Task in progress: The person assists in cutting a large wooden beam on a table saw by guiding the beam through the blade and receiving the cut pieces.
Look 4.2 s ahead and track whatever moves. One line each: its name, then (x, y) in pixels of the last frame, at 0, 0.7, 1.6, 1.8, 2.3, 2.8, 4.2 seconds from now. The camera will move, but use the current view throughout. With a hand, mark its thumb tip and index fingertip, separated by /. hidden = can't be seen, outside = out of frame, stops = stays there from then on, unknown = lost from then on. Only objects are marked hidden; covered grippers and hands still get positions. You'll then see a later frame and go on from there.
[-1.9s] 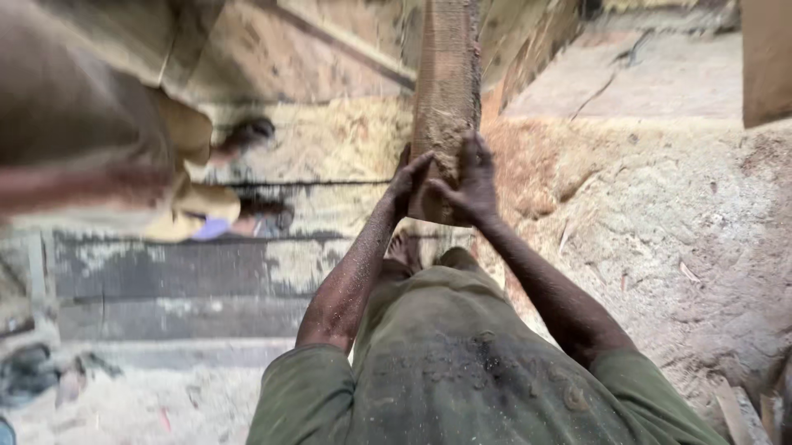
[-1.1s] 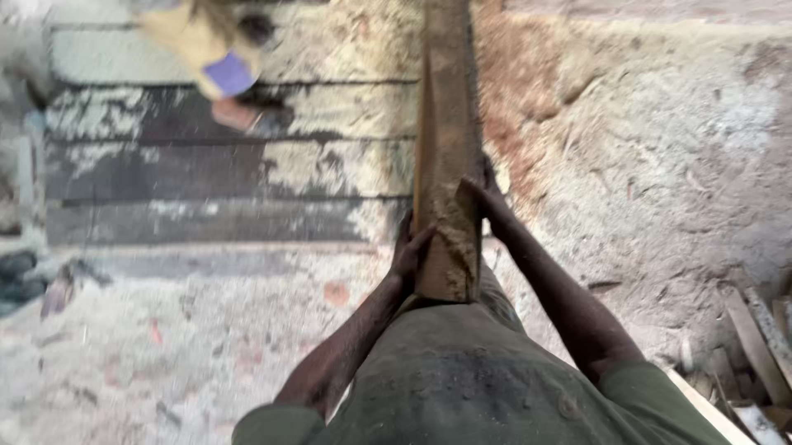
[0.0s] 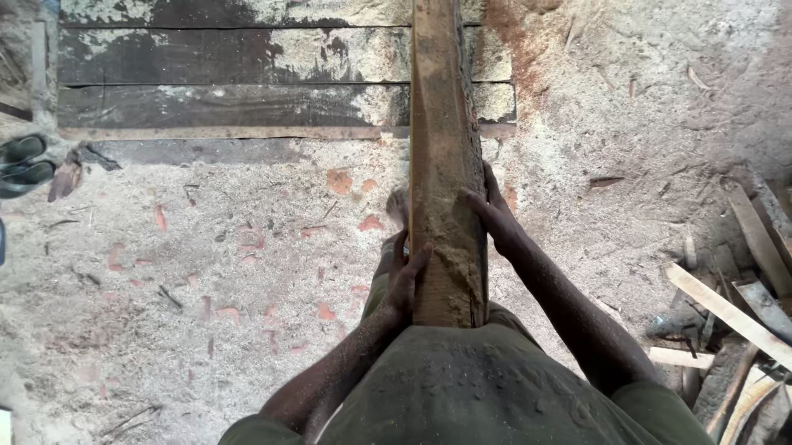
long squared wooden beam with bark edge: (445, 163) (438, 143) (436, 119) (438, 114) (438, 93) (437, 68) (435, 26)
left hand: (430, 246)/(408, 231) (424, 221)/(403, 209) (423, 195)/(398, 190) (423, 192)/(400, 182) (425, 162)/(402, 156) (424, 134)/(405, 132) (421, 85)/(403, 88)
right hand: (465, 195)/(488, 165) (455, 170)/(480, 143) (465, 99)/(491, 78) (421, 28)/outside (402, 14)/outside outside outside

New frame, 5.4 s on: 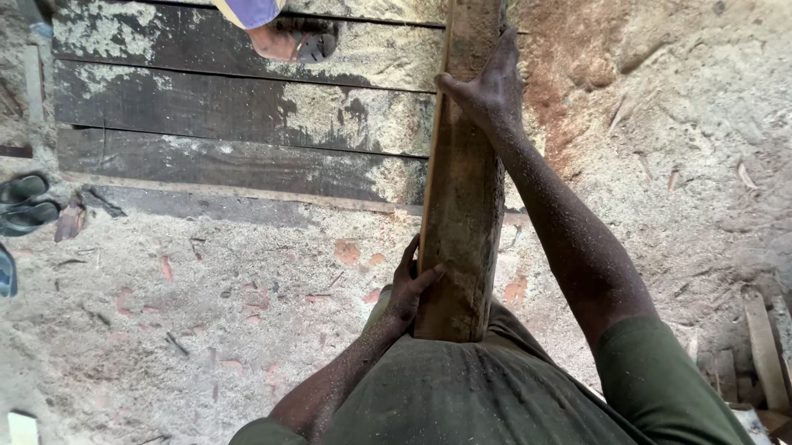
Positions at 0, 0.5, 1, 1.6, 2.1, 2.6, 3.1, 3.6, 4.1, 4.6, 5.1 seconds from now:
long squared wooden beam with bark edge: (467, 171) (477, 125) (479, 65) outside outside outside outside outside outside outside outside
left hand: (442, 269)/(419, 236) (449, 221)/(424, 193) (453, 170)/(429, 151) (469, 99)/(440, 88) (470, 32)/(441, 31) outside outside outside outside outside outside
right hand: (438, 83)/(513, 28) (441, 33)/outside outside outside outside outside outside outside outside outside outside

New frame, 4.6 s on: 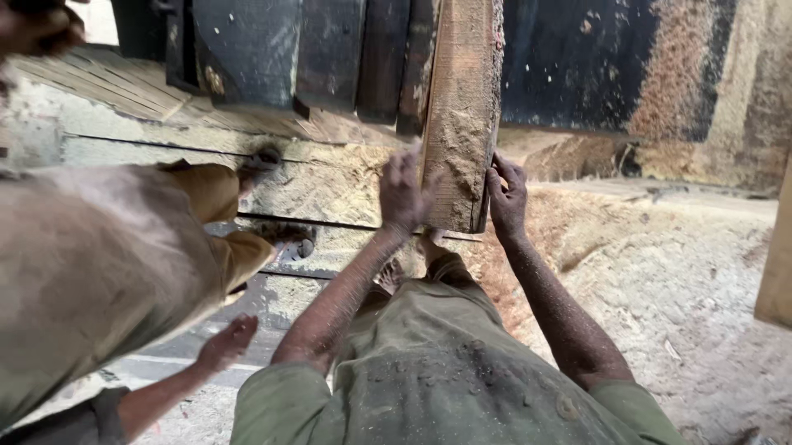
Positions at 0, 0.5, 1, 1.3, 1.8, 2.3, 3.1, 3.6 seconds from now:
long squared wooden beam with bark edge: (463, 117) (467, 57) (475, 12) outside outside outside outside outside
left hand: (442, 170)/(414, 142) (341, 29)/(311, 10) (337, 37)/(311, 19) (339, 38)/(312, 19) (339, 38)/(314, 18) (340, 39)/(314, 17) (338, 34)/(312, 18) (390, 83)/(366, 74)
right hand: (492, 170)/(492, 155) (495, 109)/(499, 93) (505, 43)/(505, 32) (510, 13)/(512, 0) outside outside (462, 68)/(461, 56) (412, 115)/(434, 93)

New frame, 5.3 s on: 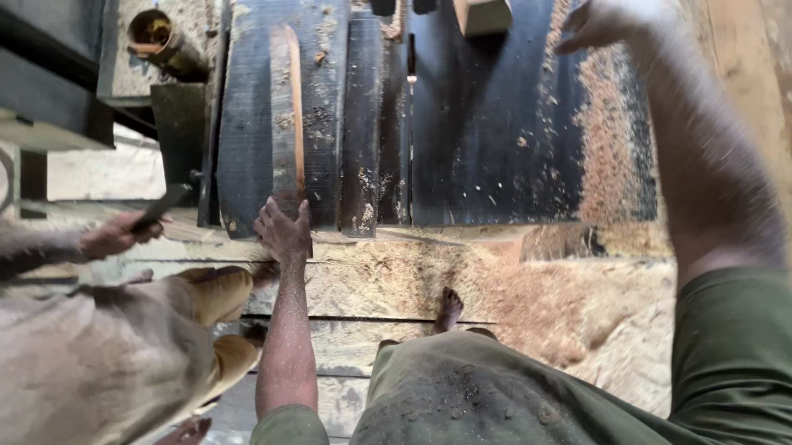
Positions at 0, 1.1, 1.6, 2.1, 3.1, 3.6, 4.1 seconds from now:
long squared wooden beam with bark edge: (483, 16) (477, 223) (402, 344) (379, 386) (457, 293) (486, 238) (496, 207)
thin wooden offcut strip: (288, 136) (295, 195) stops
left hand: (306, 201)/(267, 198) (435, 337)/(446, 330) outside outside (464, 364)/(437, 328) (511, 279)/(464, 260) (520, 228)/(473, 213)

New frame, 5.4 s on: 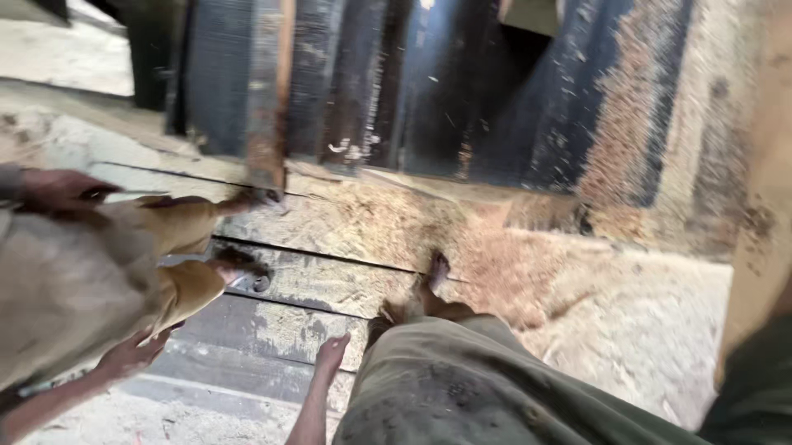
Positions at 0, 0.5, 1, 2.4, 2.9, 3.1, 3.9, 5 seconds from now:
thin wooden offcut strip: (269, 93) (269, 93) (277, 87) (384, 98) (382, 74) stops
wide thick wooden slab: (762, 198) (762, 198) (762, 198) (762, 198) (762, 198) (762, 198) outside (596, 195)
left hand: (350, 325)/(342, 334) (302, 194)/(254, 179) (294, 152)/(250, 145) (406, 271)/(401, 254) (521, 226)/(514, 186) (575, 109)/(552, 69) (666, 180)/(676, 134) (483, 274)/(475, 248)
right hand: (542, 114)/(547, 98) (498, 274)/(501, 268) (393, 115)/(400, 82) (387, 120)/(400, 91) (641, 374)/(637, 369) (724, 399)/(700, 378) outside/(762, 340) (568, 317)/(523, 300)

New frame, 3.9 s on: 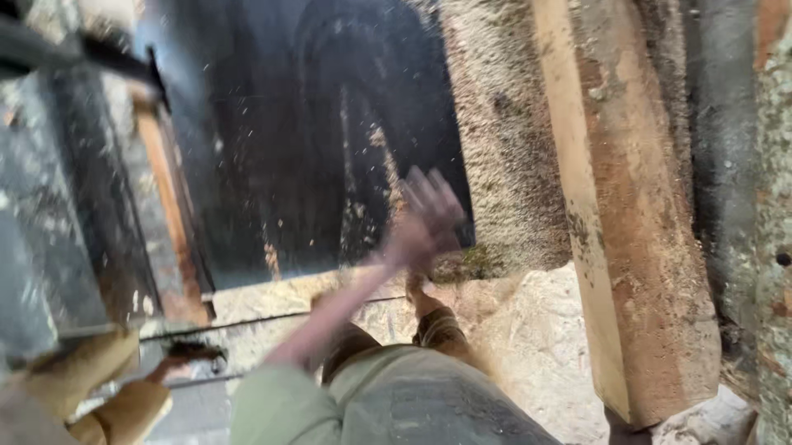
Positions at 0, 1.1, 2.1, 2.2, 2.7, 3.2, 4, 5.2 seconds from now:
wide thick wooden slab: (625, 210) (379, 324) (343, 351) (348, 348) (337, 354) (347, 346) outside outside
left hand: (471, 240)/(461, 194) (327, 389)/(332, 345) (350, 369)/(337, 329) (352, 368)/(338, 329) (350, 364)/(337, 326) (353, 365)/(340, 324) (420, 439)/(416, 371) outside
right hand: (674, 382)/(641, 342) (451, 376)/(410, 365) (416, 351)/(442, 312) (411, 361)/(438, 316) (407, 370)/(439, 322) (408, 370)/(441, 322) (505, 389)/(490, 358) outside

